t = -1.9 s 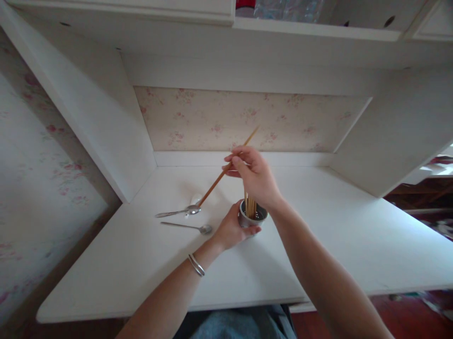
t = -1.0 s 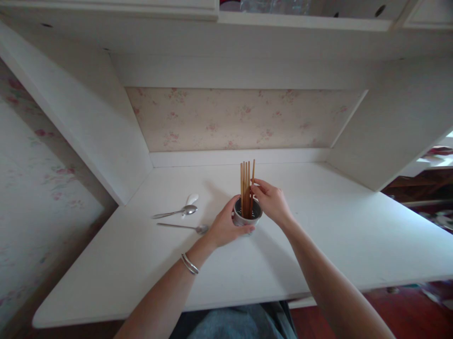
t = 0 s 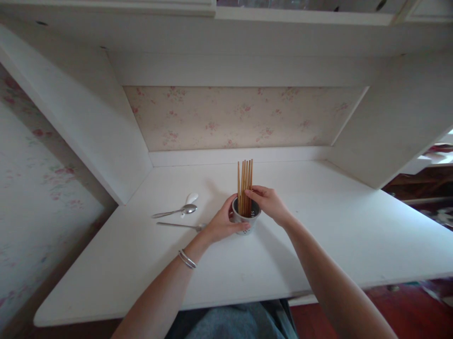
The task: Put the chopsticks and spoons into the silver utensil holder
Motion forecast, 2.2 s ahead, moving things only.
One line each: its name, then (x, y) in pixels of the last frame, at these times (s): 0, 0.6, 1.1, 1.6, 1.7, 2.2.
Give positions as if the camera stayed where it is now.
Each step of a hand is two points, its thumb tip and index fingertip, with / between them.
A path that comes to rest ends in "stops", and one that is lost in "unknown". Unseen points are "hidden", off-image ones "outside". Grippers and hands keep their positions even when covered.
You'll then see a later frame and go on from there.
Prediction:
metal spoon: (181, 210) (181, 210) (181, 210) (182, 212) (183, 212) (191, 177)
left hand: (250, 227)/(242, 194) (248, 226)/(245, 198) (228, 221)/(226, 202) (178, 214)/(180, 215) (179, 213)/(180, 216) (195, 184)/(193, 184)
right hand: (246, 191)/(242, 194) (250, 215)/(247, 194) (246, 224)/(244, 197) stops

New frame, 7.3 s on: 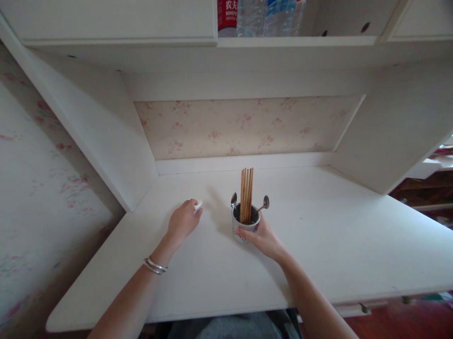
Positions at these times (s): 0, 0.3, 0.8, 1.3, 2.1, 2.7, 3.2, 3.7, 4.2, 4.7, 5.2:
silver utensil holder: hidden (246, 222) (248, 222) (251, 224) (258, 211) (295, 194) stops
bunch of wooden chopsticks: hidden (247, 194) (249, 196) (250, 183) (264, 181) (308, 170) stops
metal spoon: hidden (234, 203) (236, 203) (237, 195) (252, 189) (294, 176) stops
long thin metal spoon: hidden (262, 207) (265, 209) (264, 208) (277, 201) (318, 183) stops
white ceramic spoon: (197, 205) (197, 204) (197, 190) (253, 200) (265, 203) (305, 188) stops
left hand: (202, 210)/(199, 207) (197, 209)/(191, 210) (199, 197)/(198, 205) (247, 203)/(245, 210) (229, 213)/(229, 216) (230, 224)/(230, 227) (229, 225)/(230, 228) (227, 226)/(230, 229) (228, 226)/(232, 226) stops

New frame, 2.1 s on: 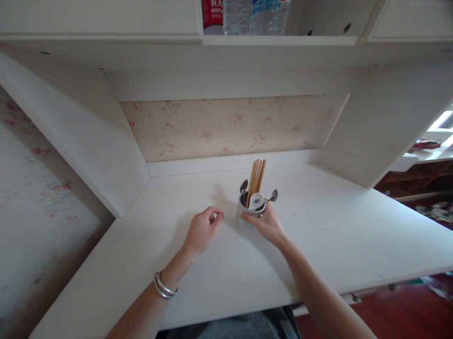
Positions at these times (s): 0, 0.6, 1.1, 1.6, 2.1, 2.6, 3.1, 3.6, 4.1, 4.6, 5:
silver utensil holder: (251, 211) (287, 192) stops
bunch of wooden chopsticks: (256, 181) (298, 167) stops
metal spoon: (243, 189) (286, 174) stops
long thin metal spoon: (269, 200) (309, 180) stops
white ceramic spoon: (257, 202) (297, 186) stops
left hand: (223, 214)/(222, 217) (224, 225)/(225, 227) stops
right hand: (245, 214)/(252, 199) (283, 192)/(294, 184) (286, 202)/(307, 187) (231, 219)/(228, 218) (223, 223)/(219, 224) (223, 223)/(220, 224) (223, 223)/(219, 225) stops

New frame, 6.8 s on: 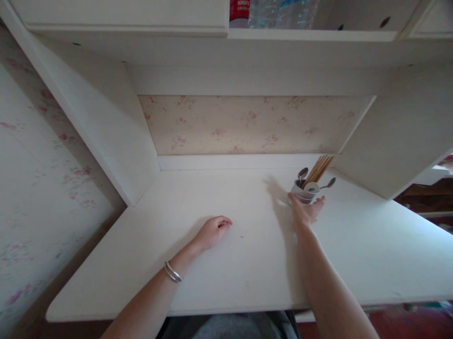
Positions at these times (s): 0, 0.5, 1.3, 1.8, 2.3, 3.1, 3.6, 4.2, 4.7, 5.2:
silver utensil holder: (302, 195) (276, 196) (227, 226) (228, 230) (225, 230) (221, 232) stops
bunch of wooden chopsticks: (317, 171) (288, 170) (196, 202) (192, 211) (191, 199) (193, 180) (178, 187) (178, 190) (179, 190) (182, 189)
metal spoon: (302, 175) (276, 174) hidden hidden hidden hidden hidden hidden hidden hidden
long thin metal spoon: (326, 186) (299, 183) hidden hidden hidden hidden hidden hidden (188, 184) (188, 188)
white ceramic spoon: (312, 187) (286, 186) (208, 206) (196, 207) (192, 191) (184, 183) (180, 180) (176, 180) (172, 180) (172, 180)
left hand: (230, 225)/(233, 225) (230, 219)/(228, 211) (208, 200)/(215, 207) (197, 198)/(197, 201) (197, 185)/(193, 187) (193, 185)/(193, 177) (182, 186)/(176, 186) (181, 186)/(181, 184) stops
right hand: (291, 194)/(324, 196) (270, 195)/(279, 191) (235, 210)/(215, 226) (234, 212)/(213, 227) (229, 214)/(212, 227) (224, 219)/(212, 231) stops

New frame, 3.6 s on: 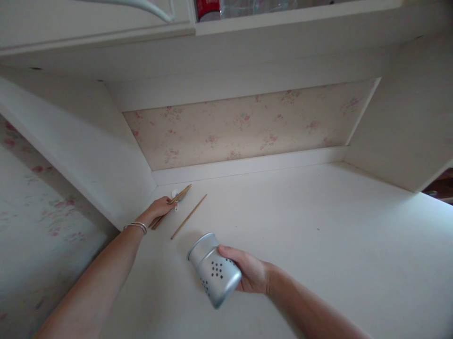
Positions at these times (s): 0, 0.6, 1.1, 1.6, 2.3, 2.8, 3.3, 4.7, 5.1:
silver utensil holder: (214, 270) (213, 271) (213, 271) (211, 271) (212, 266) (217, 194) (208, 178) (205, 182) (205, 182)
white ceramic spoon: (175, 196) (170, 197) (166, 198) stops
left hand: (177, 204)/(171, 203) (175, 203)/(176, 201) (178, 206)/(176, 204) (177, 203)/(177, 205) (164, 204)/(165, 204) (160, 206)/(156, 203) (161, 209)/(159, 207) (233, 239)/(238, 238) (232, 239)/(238, 241)
right hand: (219, 247)/(207, 263) (219, 248)/(207, 265) (219, 248)/(206, 266) (219, 249)/(206, 263) (221, 257)/(208, 257) (214, 199)/(222, 188) (206, 186)/(215, 177) (227, 252)/(225, 259) (227, 254)/(223, 259)

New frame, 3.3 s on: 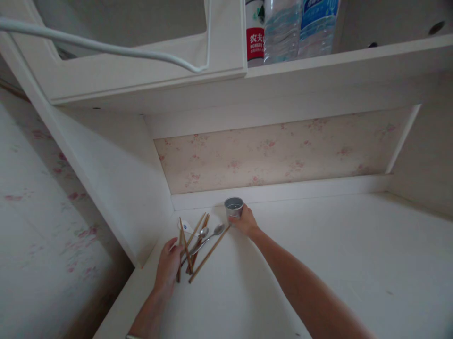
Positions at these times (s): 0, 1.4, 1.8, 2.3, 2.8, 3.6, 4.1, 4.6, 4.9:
left hand: (182, 244)/(178, 240) (283, 310)/(286, 306) (283, 311)/(288, 312) (282, 311)/(288, 314) stops
right hand: (231, 218)/(239, 206) (273, 326)/outside (273, 330)/outside (273, 330)/outside (273, 332)/(267, 338) (272, 332)/outside (272, 332)/(268, 338) (272, 332)/outside (272, 332)/outside

